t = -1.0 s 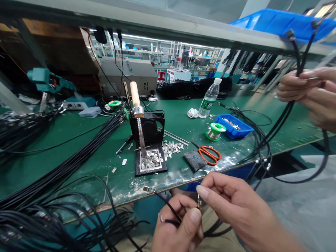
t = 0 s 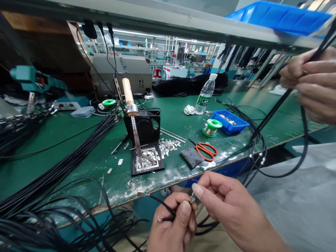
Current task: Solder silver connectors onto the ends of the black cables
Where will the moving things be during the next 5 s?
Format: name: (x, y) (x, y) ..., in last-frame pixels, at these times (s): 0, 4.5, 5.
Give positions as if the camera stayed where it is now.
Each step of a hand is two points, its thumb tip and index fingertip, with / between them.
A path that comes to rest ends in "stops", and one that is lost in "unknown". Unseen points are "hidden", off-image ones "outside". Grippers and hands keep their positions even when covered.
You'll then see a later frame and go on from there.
black cables with silver connectors: (173, 213) (174, 216) (138, 217)
right hand: (188, 185)/(199, 201) (181, 195)/(185, 209) (168, 193)/(175, 211)

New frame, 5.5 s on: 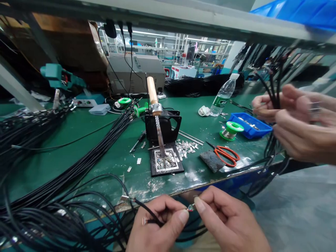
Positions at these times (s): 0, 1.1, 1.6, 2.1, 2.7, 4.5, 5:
black cables with silver connectors: (160, 222) (161, 219) (187, 213) (185, 209) (183, 211) (186, 213) (186, 213)
left hand: (189, 210)/(186, 220) (190, 211)/(185, 221) (200, 230)/(195, 216) (195, 216)/(187, 217) (198, 215)/(188, 218) unknown
right hand: (192, 197)/(201, 218) (161, 235)/(158, 234) (196, 208)/(198, 222) (199, 208)/(199, 224) (199, 206)/(207, 228) (208, 212)/(203, 226) (207, 211)/(201, 223)

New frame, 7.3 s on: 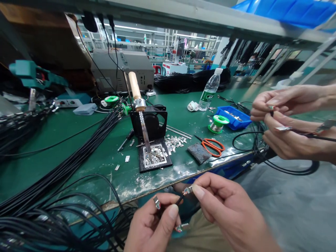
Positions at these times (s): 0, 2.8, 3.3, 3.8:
black cables with silver connectors: (177, 203) hidden hidden (269, 192)
black cable with metal terminals: hidden (199, 134) (198, 130) outside
right hand: (190, 184)/(191, 197) (187, 133)/(198, 129) (188, 129)/(195, 128) (327, 103)/outside

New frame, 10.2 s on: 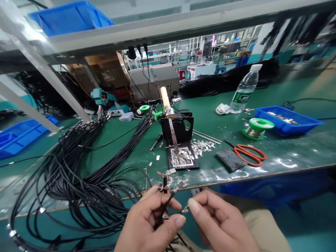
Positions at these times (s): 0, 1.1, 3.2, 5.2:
black cables with silver connectors: (167, 203) (167, 199) (172, 196) hidden
black cable with metal terminals: (164, 190) (169, 187) (168, 191) (108, 133)
left hand: (184, 215)/(178, 212) (180, 201)/(179, 210) (178, 198)/(184, 221) (125, 115)/(123, 121)
right hand: (187, 201)/(188, 219) (187, 196)/(187, 210) (210, 204)/(207, 205) unknown

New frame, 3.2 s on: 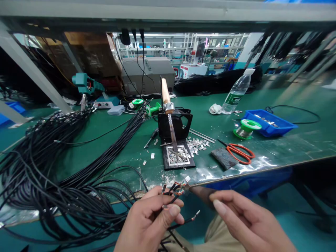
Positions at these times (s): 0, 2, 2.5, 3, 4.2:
black cables with silver connectors: (171, 200) hidden hidden (190, 205) (183, 199)
black cable with metal terminals: (164, 193) (93, 127) (86, 147) stops
left hand: (179, 201)/(184, 225) (115, 109)/(112, 115) (114, 116)/(100, 116) (190, 210)/(186, 193) (197, 195)/(192, 207)

